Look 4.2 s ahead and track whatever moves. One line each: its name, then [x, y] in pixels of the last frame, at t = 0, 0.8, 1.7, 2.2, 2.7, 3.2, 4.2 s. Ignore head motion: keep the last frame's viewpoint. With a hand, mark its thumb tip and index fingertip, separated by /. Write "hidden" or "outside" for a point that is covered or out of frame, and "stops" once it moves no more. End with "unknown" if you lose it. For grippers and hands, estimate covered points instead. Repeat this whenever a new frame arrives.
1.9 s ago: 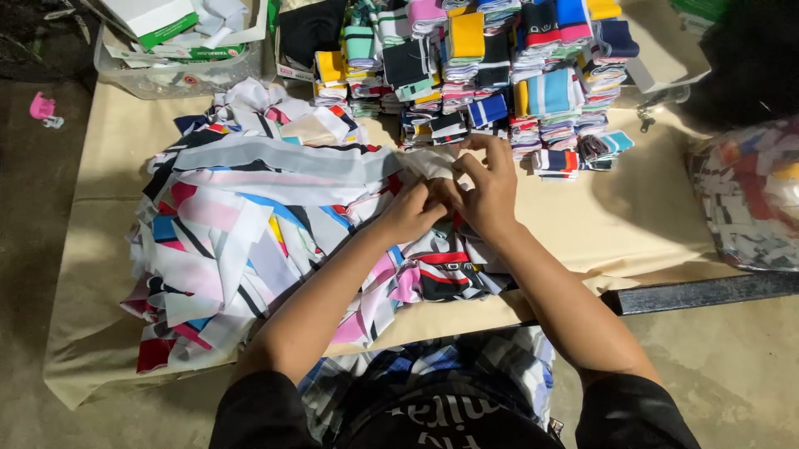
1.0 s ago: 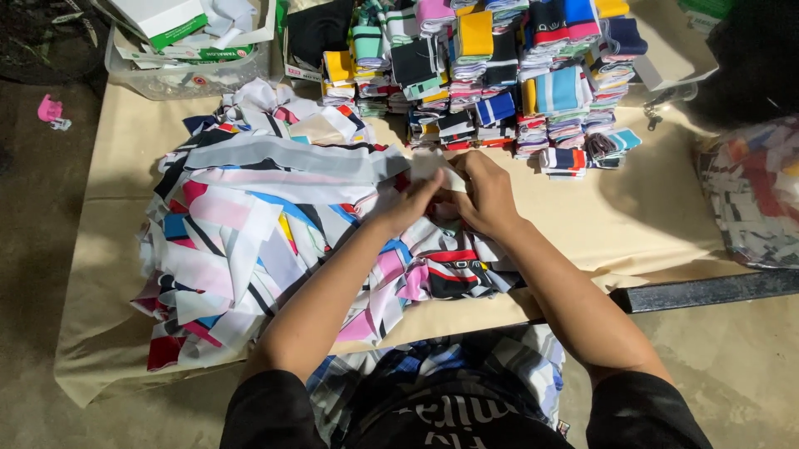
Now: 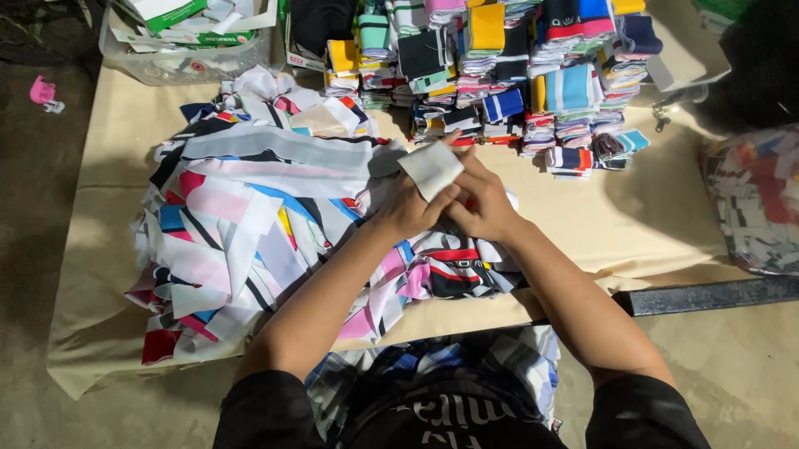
yellow and white striped fabric strip: [432, 168] [410, 178] [445, 186] [436, 181] [448, 157] [439, 160] [410, 164]
left hand: [475, 175]/[472, 163] [371, 142]/[372, 114] [438, 165]/[412, 200] [459, 144]/[437, 159] [401, 139]/[409, 157] [419, 139]/[415, 172] [425, 165]/[427, 162]
right hand: [444, 200]/[438, 184] [437, 209]/[431, 212] [440, 187]/[450, 203] [432, 193]/[441, 204] [469, 141]/[477, 149] [463, 149]/[462, 157] [434, 189]/[433, 159]

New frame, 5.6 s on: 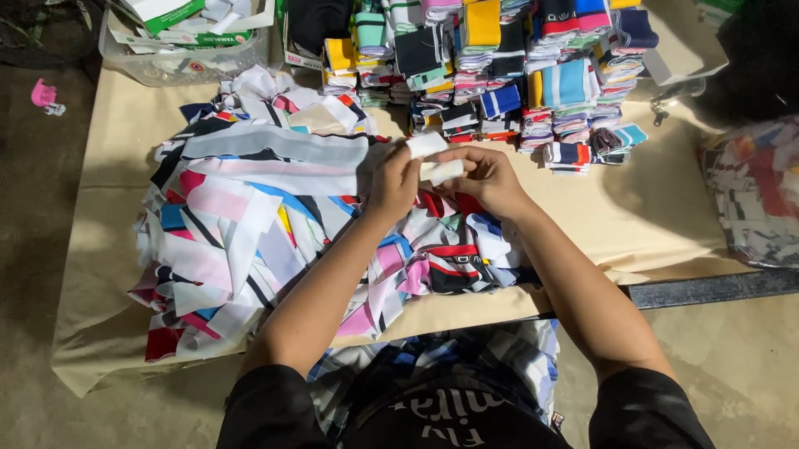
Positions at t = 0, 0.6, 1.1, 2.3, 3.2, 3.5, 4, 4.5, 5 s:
yellow and white striped fabric strip: [434, 158] [449, 159] [442, 172] [455, 173] [446, 179] [452, 177] [426, 165] [416, 149] [430, 152]
left hand: [419, 153]/[421, 163] [422, 168]/[446, 145] [431, 166]/[440, 158] [422, 154]/[423, 148] [433, 150]/[429, 148] [443, 151]/[441, 149] [399, 134]/[400, 131] [365, 117]/[368, 111] [359, 119]/[359, 113]
right hand: [444, 182]/[436, 154] [461, 167]/[450, 142] [451, 155]/[453, 152] [454, 158]/[446, 157] [434, 163]/[431, 167] [438, 148]/[450, 179] [428, 170]/[435, 178] [466, 163]/[458, 161] [491, 172]/[478, 160]

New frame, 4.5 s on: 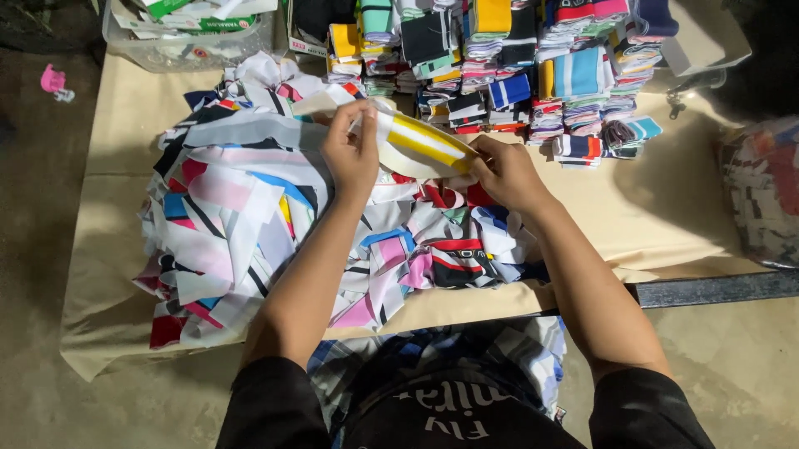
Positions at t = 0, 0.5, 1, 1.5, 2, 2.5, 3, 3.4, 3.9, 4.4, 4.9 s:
yellow and white striped fabric strip: [422, 143] [436, 147] [429, 137] [427, 131] [426, 155] [425, 151] [431, 124] [425, 134] [433, 139] [441, 149] [444, 170]
left hand: [370, 110]/[373, 104] [364, 112]/[364, 106] [353, 108]/[355, 104] [341, 108]/[338, 103] [342, 103]/[340, 98] [336, 101]/[335, 96] [351, 81]/[353, 73] [334, 107]/[335, 97] [343, 122]/[359, 115] [370, 135]/[382, 126] [421, 158]/[433, 151]
right hand: [473, 159]/[465, 156] [499, 168]/[486, 155] [495, 146]/[495, 139] [499, 139]/[505, 131] [484, 187]/[485, 191] [476, 174]/[481, 186] [492, 145]/[500, 115] [490, 140]/[496, 144] [502, 131]/[508, 125] [498, 125]/[502, 129] [446, 158]/[450, 154]

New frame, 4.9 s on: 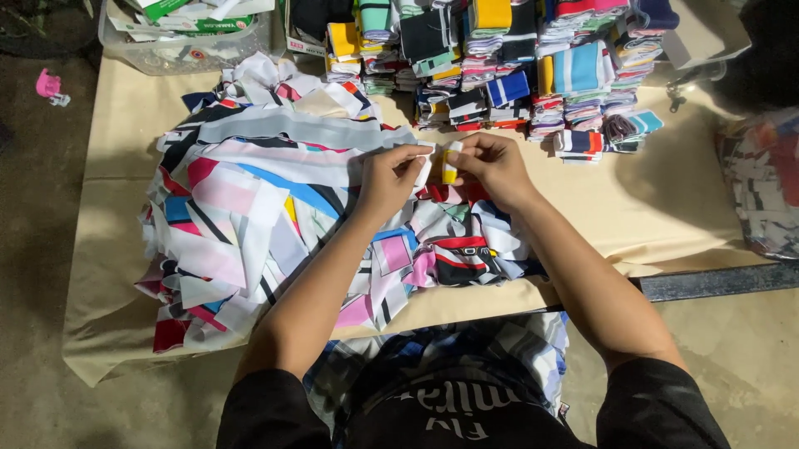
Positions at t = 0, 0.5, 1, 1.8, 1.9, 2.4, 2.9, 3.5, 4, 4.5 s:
yellow and white striped fabric strip: [444, 167] [433, 158] [442, 171] [445, 179] [443, 177] [450, 179] [460, 176] [442, 188] [447, 181] [446, 182]
left hand: [422, 156]/[433, 149] [431, 156]/[431, 148] [432, 162]/[451, 157] [430, 174]/[436, 169] [428, 172]/[437, 167] [427, 181]/[442, 167] [437, 187]/[451, 178] [434, 180]/[441, 168] [436, 176]/[444, 168] [440, 181]/[442, 176]
right hand: [446, 155]/[450, 151] [444, 159]/[437, 150] [445, 173]/[452, 157] [468, 170]/[464, 158] [470, 173]/[469, 164] [476, 168]/[476, 157] [484, 148]/[477, 143] [450, 175]/[443, 159] [463, 167]/[459, 156] [453, 181]/[452, 166]

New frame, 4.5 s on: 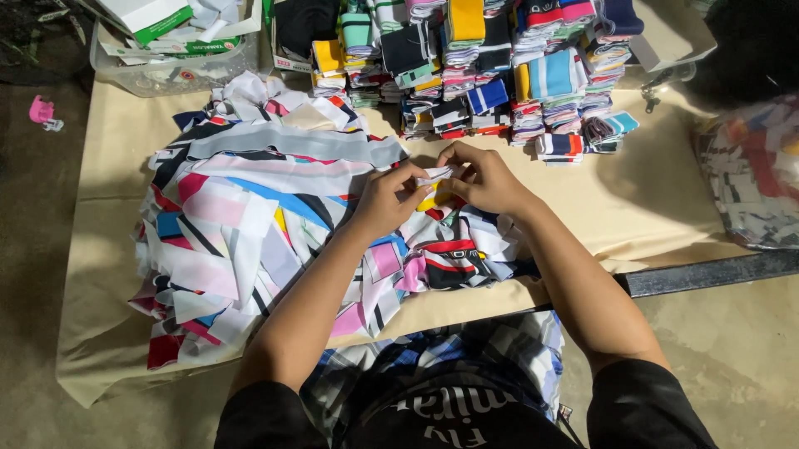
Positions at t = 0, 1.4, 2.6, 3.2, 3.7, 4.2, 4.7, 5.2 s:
yellow and white striped fabric strip: [433, 187] [433, 184] [438, 179] [435, 176] [433, 178] [430, 173] [425, 173] [422, 168]
left hand: [427, 186]/[428, 181] [428, 188]/[426, 175] [427, 186]/[440, 179] [425, 174]/[431, 183] [426, 175]/[429, 174] [420, 165]/[421, 170] [420, 169]/[414, 173] [415, 166]/[412, 164]
right hand: [439, 185]/[438, 171] [445, 180]/[440, 171] [442, 163]/[436, 161] [432, 159]/[431, 157] [433, 160]/[427, 156] [430, 168]/[428, 163] [427, 168]/[426, 166] [426, 161]/[422, 164]

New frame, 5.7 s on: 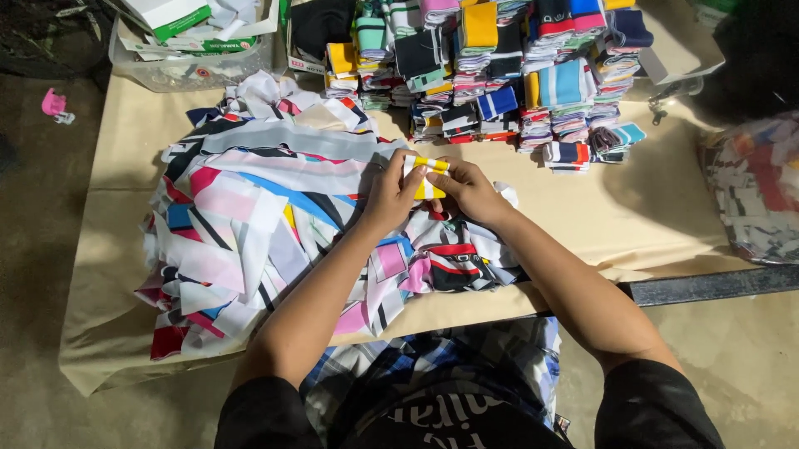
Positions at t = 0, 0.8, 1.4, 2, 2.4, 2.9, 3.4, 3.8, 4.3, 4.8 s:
yellow and white striped fabric strip: [426, 177] [430, 176] [429, 176] [428, 173] [432, 175] [433, 172] [433, 171] [433, 172] [443, 179] [583, 132]
left hand: [422, 167]/[419, 164] [420, 170]/[420, 164] [418, 175]/[422, 164] [411, 178]/[419, 165] [417, 176]/[419, 169] [424, 170]/[425, 155] [423, 172]/[426, 166] [425, 173]/[427, 168] [436, 185]/[435, 178] [439, 191]/[442, 190]
right hand: [426, 174]/[419, 175] [431, 169]/[425, 171] [441, 175]/[427, 159] [446, 167]/[427, 164] [448, 173]/[426, 170] [430, 176]/[425, 168] [432, 173]/[430, 170] [437, 172]/[434, 171] [452, 181]/[449, 176] [602, 133]/[592, 137]

